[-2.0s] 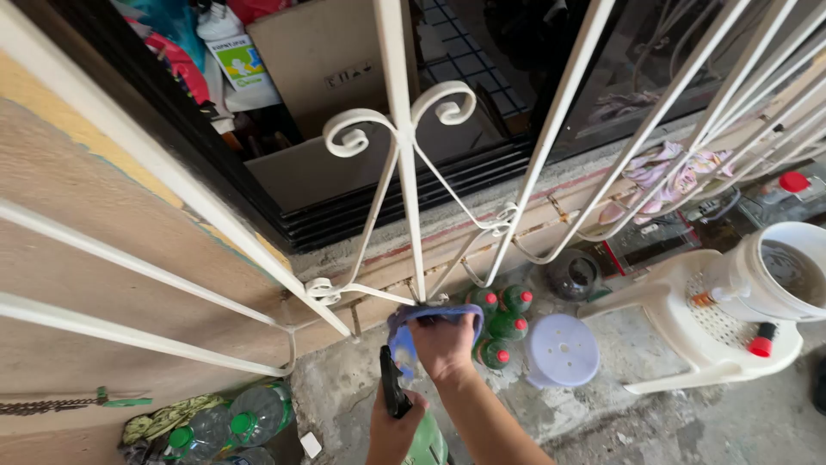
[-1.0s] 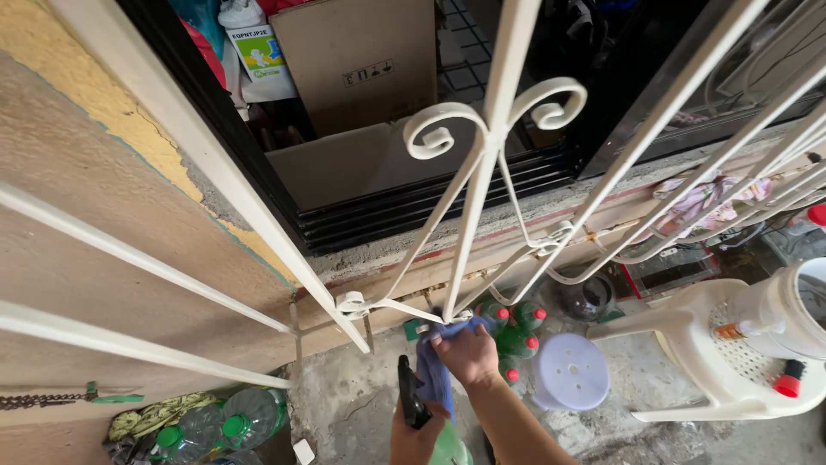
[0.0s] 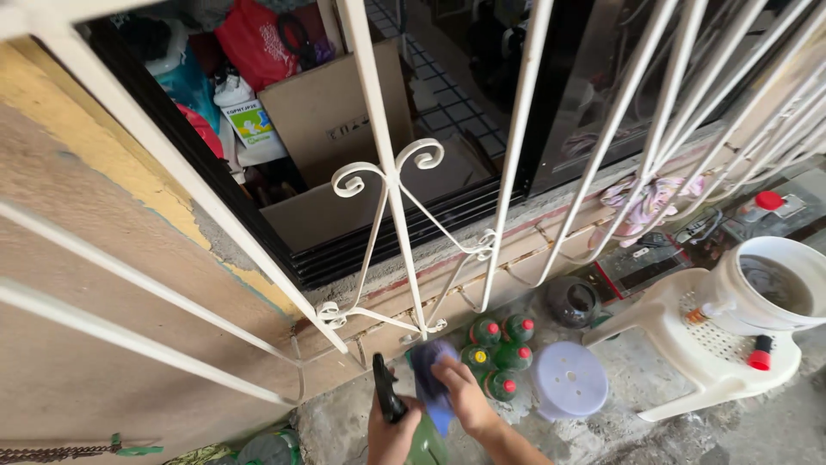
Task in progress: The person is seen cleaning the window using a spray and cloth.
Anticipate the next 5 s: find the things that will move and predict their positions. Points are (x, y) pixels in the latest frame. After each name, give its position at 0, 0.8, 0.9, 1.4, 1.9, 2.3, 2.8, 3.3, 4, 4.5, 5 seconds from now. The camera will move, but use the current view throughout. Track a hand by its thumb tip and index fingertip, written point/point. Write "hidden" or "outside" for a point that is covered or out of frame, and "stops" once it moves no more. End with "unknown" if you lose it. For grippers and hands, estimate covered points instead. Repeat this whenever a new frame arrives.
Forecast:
green spray bottle with black trigger: (413, 430) (415, 453) (414, 453) (416, 450) (421, 443) (443, 427) (485, 407) (466, 409) (447, 450) (451, 443) (449, 434)
blue cloth: (434, 375) (459, 364) (477, 373) (508, 342) (430, 328) (420, 295) (421, 324) (424, 322) (429, 306) (405, 359) (421, 341)
left hand: (418, 406)/(391, 371) (429, 416)/(416, 384) (430, 418)/(415, 392) (433, 419)/(422, 386) (435, 408)/(425, 375) (456, 402)/(446, 355) (492, 362)/(459, 336) (469, 375)/(453, 350) (449, 418)/(424, 382) (448, 408)/(435, 384) (456, 409)/(448, 384)
right hand: (444, 368)/(439, 360) (477, 361)/(479, 345) (484, 362)/(488, 348) (538, 326)/(521, 322) (421, 277)/(411, 277) (414, 278)/(415, 280) (392, 318)/(397, 312) (384, 284)/(386, 280) (441, 288)/(431, 293) (364, 276)/(366, 294) (388, 290)/(399, 270)

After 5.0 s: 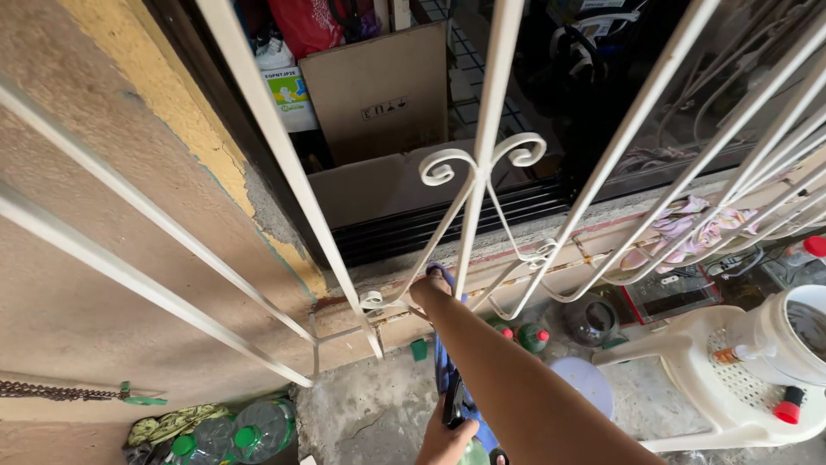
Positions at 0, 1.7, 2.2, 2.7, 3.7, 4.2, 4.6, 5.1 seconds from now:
green spray bottle with black trigger: (465, 443) hidden (456, 459) (471, 435) hidden hidden hidden (470, 319)
blue cloth: (445, 342) (458, 363) (537, 386) (509, 359) (503, 330) (472, 329) (517, 286) (531, 219)
right hand: (417, 285)/(430, 266) (475, 394)/(477, 386) (500, 370)/(495, 365) (524, 329)/(528, 316) (486, 316)/(482, 313) (490, 310)/(484, 310) (537, 260)/(514, 269) (516, 202)/(536, 182)

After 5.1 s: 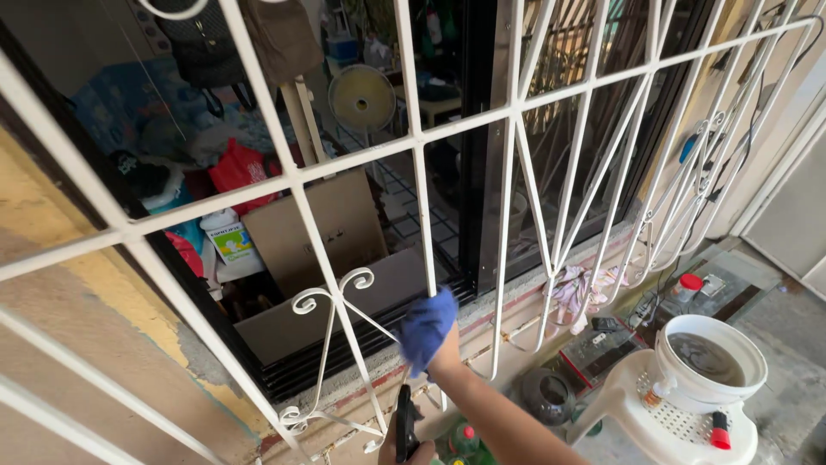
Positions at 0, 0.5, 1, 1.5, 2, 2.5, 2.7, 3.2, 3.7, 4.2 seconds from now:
green spray bottle with black trigger: (408, 433) (403, 430) (405, 416) (490, 356) (501, 336) (500, 325) (476, 273) (453, 251) (460, 243) (478, 282)
blue cloth: (426, 328) (408, 229) (447, 340) (501, 142) (491, 230) (483, 221) (489, 210) (487, 219) (497, 170) (505, 241)
left hand: (430, 441)/(417, 403) (424, 443)/(411, 403) (414, 407)/(406, 374) (481, 330)/(477, 306) (488, 314)/(473, 283) (485, 296)/(470, 264) (475, 246)/(454, 197) (444, 220)/(453, 198) (444, 219)/(447, 184) (479, 247)/(489, 222)
right hand: (411, 316)/(422, 297) (424, 216)/(420, 207) (457, 341)/(450, 331) (494, 146)/(515, 117) (484, 216)/(485, 196) (475, 195)/(466, 195) (473, 181)/(457, 184) (488, 217)/(482, 198) (512, 167)/(506, 158) (537, 268)/(513, 238)

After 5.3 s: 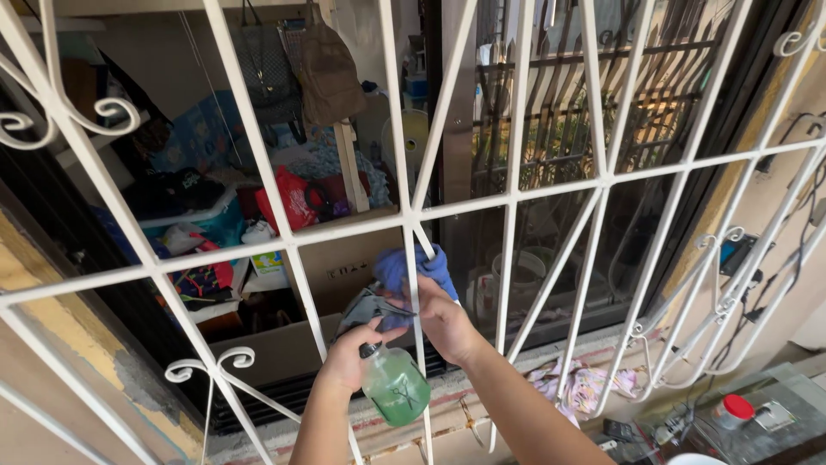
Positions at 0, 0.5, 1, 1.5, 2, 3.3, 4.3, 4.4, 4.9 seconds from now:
green spray bottle with black trigger: (391, 375) (373, 327) (373, 318) (380, 356) (385, 403) (458, 443) outside outside (461, 462)
blue cloth: (410, 276) (394, 268) (397, 257) (392, 223) (453, 308) (471, 352) (490, 410) (489, 400) (490, 410)
left hand: (378, 333)/(391, 304) (357, 283)/(369, 262) (355, 285)/(355, 266) (376, 322)/(390, 291) (385, 358)/(395, 324) (453, 397)/(450, 370) (477, 415)/(473, 395) (484, 416)/(475, 386) (460, 408)/(459, 391)
right hand: (425, 315)/(395, 275) (466, 262)/(441, 251) (371, 235)/(356, 232) (399, 196)/(395, 190) (459, 267)/(464, 267) (470, 368)/(478, 349) outside/(512, 455) outside/(505, 454) (488, 380)/(493, 370)

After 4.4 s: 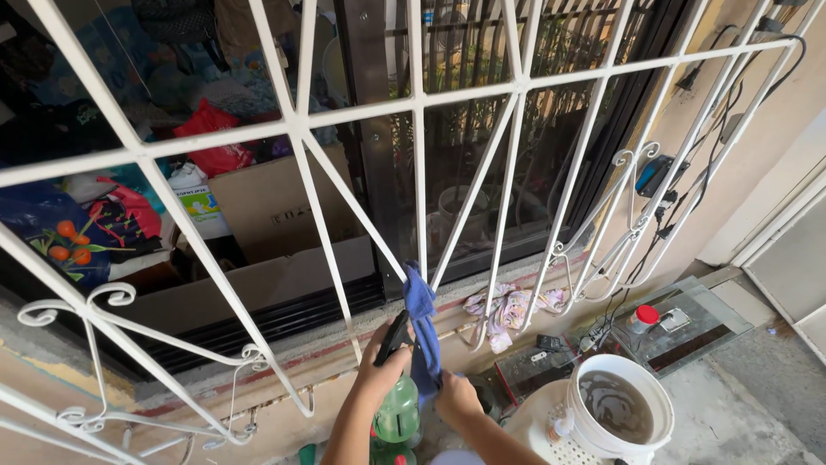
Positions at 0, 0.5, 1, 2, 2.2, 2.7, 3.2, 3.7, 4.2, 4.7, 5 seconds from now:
green spray bottle with black trigger: (396, 397) (386, 388) (296, 361) (279, 396) (291, 387) (285, 370) (279, 360) (276, 347) (333, 343) (362, 339) (370, 355)
blue cloth: (422, 333) (412, 340) (313, 263) (343, 314) (360, 349) (320, 244) (391, 270) (367, 144) (358, 178) (396, 204) (403, 244)
left hand: (406, 346)/(400, 321) (384, 341)/(385, 327) (281, 327)/(281, 293) (280, 354)/(290, 316) (287, 351)/(294, 319) (283, 335)/(291, 305) (283, 341)/(299, 315) (281, 339)/(294, 314) (330, 312)/(342, 289) (356, 305)/(361, 282) (367, 315)/(370, 296)
right hand: (442, 387)/(437, 377) (410, 314)/(415, 305) (364, 228)/(361, 216) (337, 301)/(335, 298) (353, 341)/(359, 337) (317, 243)/(322, 235) (371, 275)/(376, 271) (331, 113)/(356, 85) (374, 174)/(363, 117) (397, 154)/(392, 160) (398, 206)/(395, 206)

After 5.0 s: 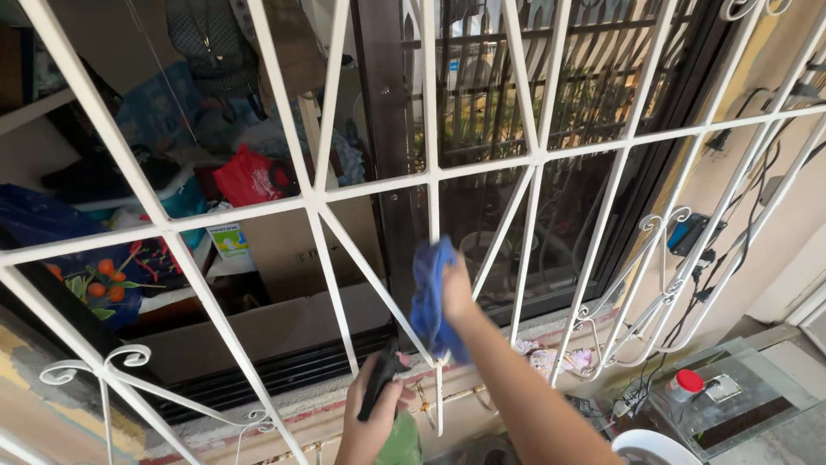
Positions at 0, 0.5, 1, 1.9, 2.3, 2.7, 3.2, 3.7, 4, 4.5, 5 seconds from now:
green spray bottle with black trigger: (394, 426) (400, 439) (419, 437) (415, 410) (422, 386) (409, 385) (415, 365) (418, 359) (445, 391) (449, 429) outside
blue cloth: (435, 300) (431, 346) (442, 371) (457, 249) (442, 337) (448, 345) (515, 164) (532, 216) (486, 296) (471, 409) (477, 430)
left hand: (393, 380)/(398, 357) (403, 397)/(408, 380) (425, 385)/(428, 374) (423, 367)/(424, 351) (427, 359)/(426, 342) (411, 331)/(415, 318) (418, 317)/(422, 296) (419, 318)/(419, 295) (452, 342)/(455, 330) (455, 403)/(453, 384) outside/(475, 449)
right hand: (432, 260)/(429, 259) (436, 354)/(444, 316) (461, 389)/(454, 370) (481, 201)/(481, 202) (444, 305)/(440, 310) (466, 304)/(468, 305) (463, 175)/(469, 153) (494, 159)/(520, 157) (514, 249)/(500, 272) (492, 378)/(484, 395) (485, 411)/(479, 419)

